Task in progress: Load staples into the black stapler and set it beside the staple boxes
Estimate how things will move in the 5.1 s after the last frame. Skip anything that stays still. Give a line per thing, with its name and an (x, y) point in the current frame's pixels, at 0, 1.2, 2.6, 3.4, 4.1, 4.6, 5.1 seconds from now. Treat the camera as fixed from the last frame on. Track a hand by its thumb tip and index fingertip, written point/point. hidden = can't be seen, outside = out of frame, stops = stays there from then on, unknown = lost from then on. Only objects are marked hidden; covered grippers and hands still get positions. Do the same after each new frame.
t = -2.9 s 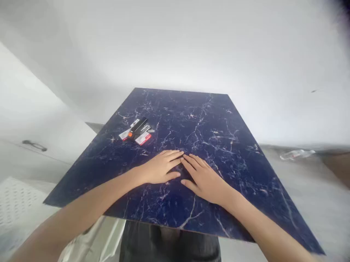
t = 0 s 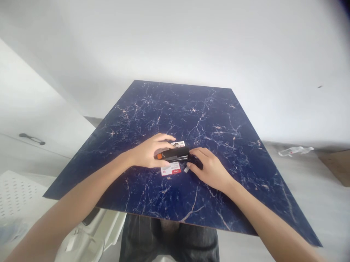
black stapler with orange button: (173, 154) (175, 156) (176, 155) (176, 155) (176, 155) (176, 155) (182, 154)
silver strip of staples: (186, 169) (187, 170) (185, 170) (195, 158) (198, 155) (199, 151) (197, 154)
left hand: (168, 164)/(175, 152) (160, 161)/(162, 155) (161, 152)/(167, 146) (158, 148)/(165, 144) (159, 148)/(166, 144) (170, 145)/(174, 142) (185, 169)/(189, 168)
right hand: (190, 162)/(186, 155) (187, 161)/(188, 162) (192, 170)/(189, 170) (197, 158)/(195, 157) (198, 155)/(199, 153) (200, 154)/(200, 150) (192, 168)/(188, 172)

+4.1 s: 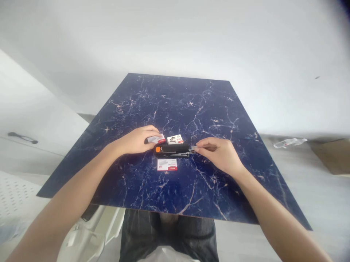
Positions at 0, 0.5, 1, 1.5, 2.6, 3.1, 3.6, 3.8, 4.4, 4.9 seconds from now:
black stapler with orange button: (172, 150) (172, 150) (179, 148) (177, 149) (175, 150) (176, 151) (173, 146) (171, 145) (186, 139) (185, 139)
red and white staple box: (167, 164) (167, 164) (167, 164) (167, 164) (167, 164) (167, 164) (167, 164) (167, 164) (167, 164) (170, 154)
left hand: (156, 143)/(163, 138) (166, 139)/(171, 136) (182, 163)/(186, 162) (169, 146)/(173, 144) (170, 152)/(178, 144) (170, 153)/(182, 142) (170, 153)/(175, 137) (162, 152)/(166, 140) (164, 169)/(178, 158) (166, 162)/(180, 146)
right hand: (195, 149)/(197, 147) (197, 148)/(197, 144) (189, 162)/(185, 166) (199, 151)/(197, 152) (210, 141)/(211, 145) (188, 163)/(192, 168) (189, 157)/(190, 159) (189, 159)/(190, 160) (186, 157)/(190, 133) (187, 158)/(189, 132)

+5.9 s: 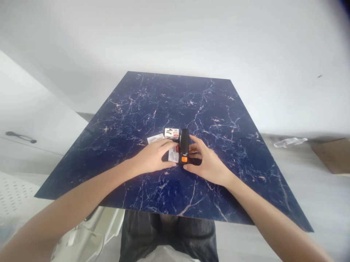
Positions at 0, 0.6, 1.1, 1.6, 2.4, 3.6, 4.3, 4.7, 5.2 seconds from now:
black stapler with orange button: (185, 146) (185, 145) (185, 146) (185, 146) (185, 146) (185, 146) (195, 139) (224, 125) (258, 121)
red and white staple box: (156, 138) (157, 142) (171, 151) (174, 152) (174, 153) (174, 152) (185, 145) (213, 131) (245, 131)
white staple box with stapler picture: (172, 133) (172, 133) (172, 133) (172, 133) (173, 135) (175, 137) (185, 131) (212, 121) (246, 122)
left hand: (174, 163)/(179, 146) (152, 149)/(167, 139) (168, 159)/(173, 143) (175, 163)/(180, 145) (167, 138)/(170, 132) (170, 166)/(178, 132) (182, 158)/(188, 127) (212, 144)/(214, 117) (246, 142)/(244, 116)
right hand: (187, 166)/(187, 136) (186, 166)/(187, 135) (187, 166)/(187, 135) (187, 167)/(187, 135) (187, 166)/(187, 135) (185, 166)/(189, 133) (194, 155)/(197, 129) (221, 136)/(226, 120) (252, 130)/(262, 119)

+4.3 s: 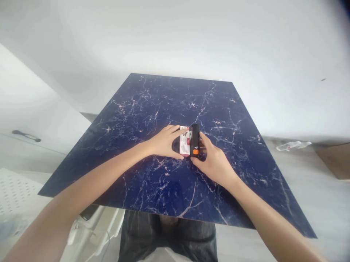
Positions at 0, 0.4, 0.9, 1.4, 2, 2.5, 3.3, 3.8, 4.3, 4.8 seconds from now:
black stapler with orange button: (195, 140) (224, 126) (259, 124) (261, 121) (263, 128) stops
red and white staple box: (185, 146) (213, 133) (245, 133) (252, 130) (248, 135) stops
white staple box with stapler picture: (185, 132) (212, 123) (247, 124) (247, 121) (244, 122) stops
left hand: (182, 159)/(188, 129) (213, 145)/(214, 119) (247, 144)/(245, 118) (240, 143)/(242, 125) (177, 162)/(185, 147) (178, 160)/(185, 152) stops
right hand: (194, 156)/(198, 131) (221, 138)/(226, 121) (253, 132)/(262, 121) (250, 126)/(260, 111) (178, 164)/(175, 141) stops

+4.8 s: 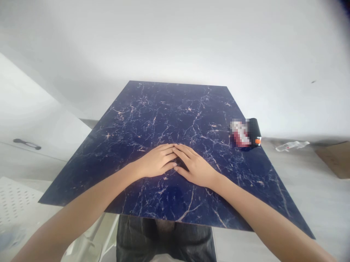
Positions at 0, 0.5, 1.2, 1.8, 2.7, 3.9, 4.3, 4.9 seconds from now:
black stapler with orange button: (254, 132) (250, 125) (234, 124) (148, 123) (135, 127) (133, 125) (129, 123) (128, 126)
red and white staple box: (242, 138) (238, 135) (223, 134) (141, 136) hidden hidden hidden hidden
white staple box with stapler picture: (237, 126) (236, 126) (219, 123) (140, 124) (126, 127) hidden hidden (124, 120)
silver strip of staples: hidden hidden hidden hidden hidden (151, 117) (145, 107) (141, 120)
left hand: (176, 164)/(182, 158) (165, 144)/(154, 154) (159, 138)/(147, 146) (128, 120)/(126, 127) (135, 134)/(138, 120) (129, 131)/(135, 119) (130, 131)/(133, 120) (117, 117)/(124, 115)
right hand: (176, 167)/(171, 148) (237, 129)/(253, 116) (229, 129)/(234, 131) (143, 129)/(152, 116) (145, 119)/(140, 117) (154, 117)/(153, 117) (141, 126)/(137, 112) (149, 114)/(146, 113)

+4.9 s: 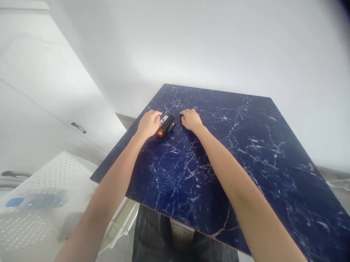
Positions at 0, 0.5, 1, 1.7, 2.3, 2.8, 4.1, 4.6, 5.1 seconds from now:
red and white staple box: hidden (157, 116) (185, 136) stops
silver strip of staples: (180, 122) (175, 134) (178, 133) (182, 130) stops
left hand: (159, 116)/(163, 115) (160, 120)/(158, 114) (186, 140)/(183, 135) (211, 184)/(220, 168) (211, 180)/(217, 157) (211, 181)/(216, 160) (212, 180)/(218, 159) (211, 180)/(215, 159) (172, 117)/(171, 108)
right hand: (184, 117)/(180, 115) (186, 133)/(178, 130) (222, 162)/(213, 160) (214, 189)/(212, 158) (211, 183)/(212, 156) (211, 184)/(212, 157) (211, 183)/(212, 157) (211, 184)/(212, 157) (213, 182)/(210, 160)

